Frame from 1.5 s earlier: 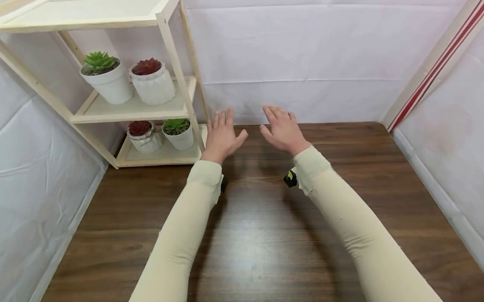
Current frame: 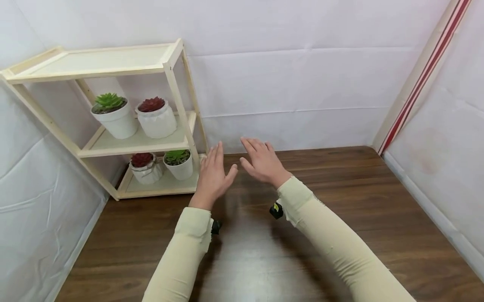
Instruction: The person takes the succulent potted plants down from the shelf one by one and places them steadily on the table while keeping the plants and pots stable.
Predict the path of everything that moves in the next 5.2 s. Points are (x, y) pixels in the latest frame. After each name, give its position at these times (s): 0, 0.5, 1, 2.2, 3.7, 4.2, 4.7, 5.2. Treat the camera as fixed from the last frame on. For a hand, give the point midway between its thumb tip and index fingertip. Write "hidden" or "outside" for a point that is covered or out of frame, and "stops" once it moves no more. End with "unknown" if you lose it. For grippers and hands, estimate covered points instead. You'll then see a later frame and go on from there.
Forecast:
left hand: (231, 153) (227, 155) (220, 156) (180, 156) (131, 159) (116, 160) (102, 160) (89, 157)

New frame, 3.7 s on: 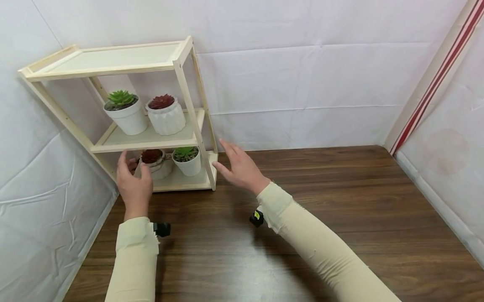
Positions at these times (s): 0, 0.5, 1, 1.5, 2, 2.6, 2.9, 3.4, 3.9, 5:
left hand: (141, 155) (127, 156) (114, 156) (102, 152) (96, 145) (101, 146) stops
right hand: (220, 151) (217, 151) (214, 151) (211, 150) (208, 147) (202, 147) (201, 145) (201, 142) stops

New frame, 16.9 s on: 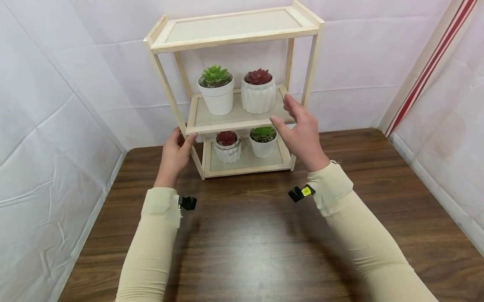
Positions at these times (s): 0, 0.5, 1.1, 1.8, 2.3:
right hand: (279, 108) (275, 104) (273, 98) (271, 91) (270, 88)

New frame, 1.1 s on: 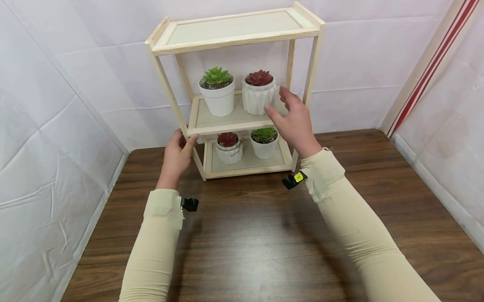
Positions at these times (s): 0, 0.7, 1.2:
right hand: (274, 99) (272, 92) (271, 89)

